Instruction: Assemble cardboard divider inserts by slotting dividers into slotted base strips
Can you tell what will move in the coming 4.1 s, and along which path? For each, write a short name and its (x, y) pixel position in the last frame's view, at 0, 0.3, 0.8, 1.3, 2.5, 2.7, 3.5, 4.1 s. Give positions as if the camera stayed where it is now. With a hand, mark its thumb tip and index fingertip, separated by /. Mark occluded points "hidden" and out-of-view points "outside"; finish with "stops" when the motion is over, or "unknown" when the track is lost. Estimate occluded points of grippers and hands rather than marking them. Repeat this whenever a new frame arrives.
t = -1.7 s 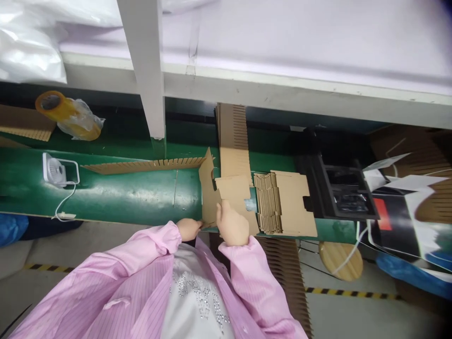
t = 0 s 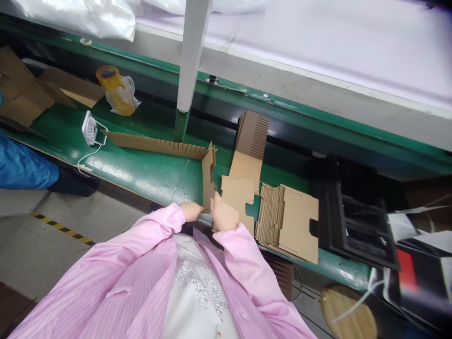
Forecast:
long slotted cardboard strip: (159, 146) (159, 146) (156, 151) (151, 151) (149, 164) (147, 161) (144, 171) (141, 164)
long slotted cardboard strip: (134, 218) (133, 220) (169, 209) (154, 197) (157, 203) (157, 202) (158, 204) (157, 198)
notched cardboard divider: (214, 179) (214, 179) (211, 169) (210, 168) hidden hidden hidden hidden
notched cardboard divider: (208, 177) (208, 174) (206, 169) (206, 173) (202, 184) (203, 184) (201, 190) (203, 181)
left hand: (198, 215)/(202, 214) (198, 209)/(203, 210) (205, 181)/(207, 180) (198, 156)/(215, 156) (197, 162)/(197, 165) (198, 170)/(198, 169) (197, 178)/(194, 177) (195, 165)/(194, 168)
right hand: (211, 201)/(214, 194) (211, 198)/(217, 186) (211, 195)/(211, 183) (213, 197)/(209, 183) (208, 171)/(211, 174) (208, 173)/(211, 175) (206, 180)/(210, 186) (209, 176)/(214, 184)

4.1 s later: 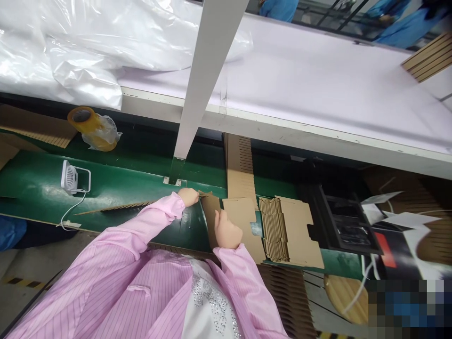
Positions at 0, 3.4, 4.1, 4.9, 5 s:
long slotted cardboard strip: (138, 205) (141, 220) (151, 201) (158, 193) (158, 192)
long slotted cardboard strip: (166, 248) (171, 251) (172, 247) (141, 246) (139, 245)
notched cardboard divider: hidden hidden (222, 219) (218, 205) (218, 203)
notched cardboard divider: (210, 217) (193, 217) (214, 219) (210, 205) (210, 203)
left hand: (197, 198)/(195, 200) (185, 201)/(184, 201) (195, 189)/(195, 185) (188, 242)/(194, 238) (187, 241)/(193, 237)
right hand: (216, 212)/(221, 217) (201, 206)/(201, 205) (218, 257)/(224, 229) (211, 240)/(220, 233) (210, 235)/(216, 231)

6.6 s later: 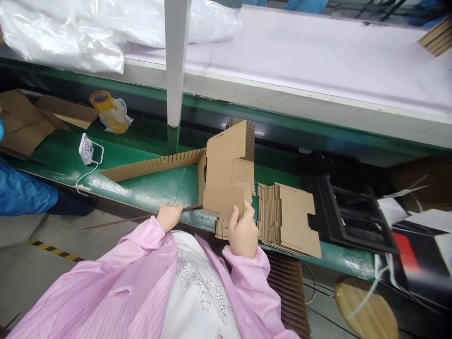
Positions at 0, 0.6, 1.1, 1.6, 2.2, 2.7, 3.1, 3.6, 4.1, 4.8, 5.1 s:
notched cardboard divider: (225, 171) (211, 169) (206, 168) (204, 167) (201, 166) (202, 168) (197, 172) (196, 173) (197, 176) (200, 173) (200, 173)
notched cardboard divider: hidden (224, 193) (224, 193) (224, 193) (224, 193) (224, 193) (224, 193) (224, 193) (224, 193) (240, 207) (273, 186)
right hand: (235, 208)/(243, 203) (222, 201)/(230, 195) (215, 197)/(223, 190) (216, 199)/(224, 192) (216, 200)/(223, 192) (218, 202)/(225, 194) (211, 201)/(216, 187) (210, 205)/(210, 188) (203, 199)/(205, 189) (248, 234)/(265, 239) (279, 220)/(288, 223)

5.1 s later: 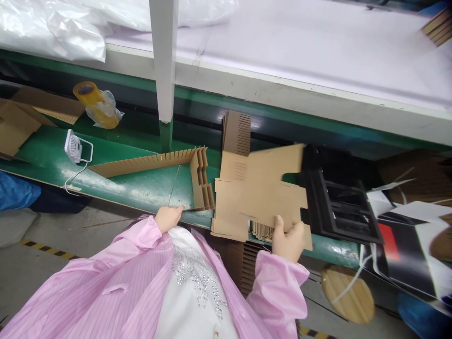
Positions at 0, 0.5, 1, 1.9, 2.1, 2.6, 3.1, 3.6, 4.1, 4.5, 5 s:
notched cardboard divider: (268, 186) (212, 174) (200, 173) (195, 173) (193, 174) (186, 176) (186, 178) (188, 182) (188, 167) (189, 175) (189, 175)
notched cardboard divider: (229, 209) (229, 209) (229, 209) (229, 209) (229, 209) (229, 209) (229, 209) (229, 209) (229, 209) (229, 205) (249, 210)
right hand: (273, 217)/(282, 219) (228, 210)/(237, 206) (217, 205)/(226, 201) (214, 206)/(223, 201) (212, 205)/(220, 200) (205, 206)/(207, 189) (204, 204)/(202, 192) (196, 190)/(197, 178) (187, 181)/(194, 178) (226, 213)/(244, 207) (258, 219)/(268, 217)

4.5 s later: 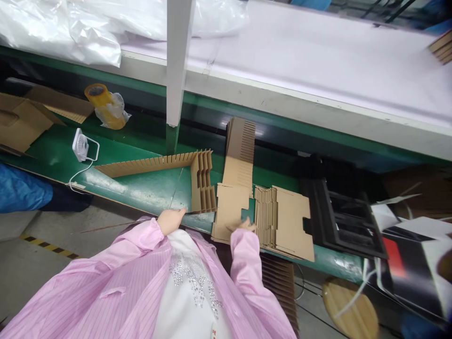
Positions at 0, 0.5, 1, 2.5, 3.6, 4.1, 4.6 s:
long slotted cardboard strip: (143, 220) (143, 220) (147, 219) (149, 219) (151, 218) (149, 218) (143, 220)
notched cardboard divider: (232, 210) (252, 216) (215, 182) (197, 175) hidden (190, 174) (194, 180)
left hand: (179, 217)/(185, 212) (182, 217)/(187, 214) (184, 217)/(187, 214) (186, 217)/(196, 212) (186, 219)/(194, 216) (184, 219)/(191, 215) (181, 218)/(192, 209)
right hand: (228, 218)/(245, 213) (261, 226)/(271, 224) (227, 203)/(230, 198) (207, 196)/(209, 193) unknown

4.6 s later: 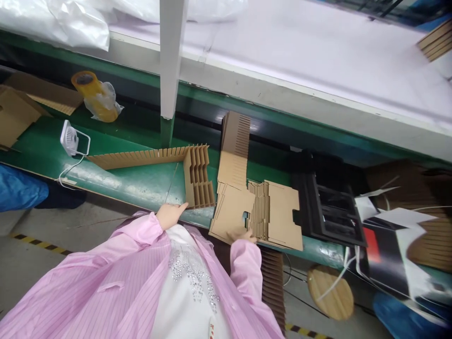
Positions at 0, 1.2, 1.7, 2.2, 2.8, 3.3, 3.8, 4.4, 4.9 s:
long slotted cardboard strip: (138, 217) (141, 215) (141, 215) (140, 216) (141, 216) (165, 211) (165, 211) (138, 217) (140, 218)
notched cardboard divider: (232, 212) (205, 175) (195, 174) (188, 173) (184, 175) (185, 179) (187, 181) (182, 177) (182, 177)
notched cardboard divider: hidden (230, 209) (230, 209) (230, 209) (230, 209) (236, 207) (239, 208) (196, 175) (189, 174)
left hand: (176, 214)/(186, 205) (184, 211)/(185, 211) (184, 213)/(185, 211) (185, 214)/(185, 213) (183, 211)/(185, 210) (169, 184)/(188, 178) (170, 185)/(190, 177) (179, 212)/(183, 209) (180, 212)/(184, 209)
right hand: (235, 220)/(245, 218) (218, 206)/(225, 197) (204, 202)/(210, 194) (197, 200)/(203, 190) (193, 198)/(193, 185) (237, 212)/(248, 207) (243, 229)/(251, 229) (212, 212)/(216, 209) (206, 207)/(213, 203)

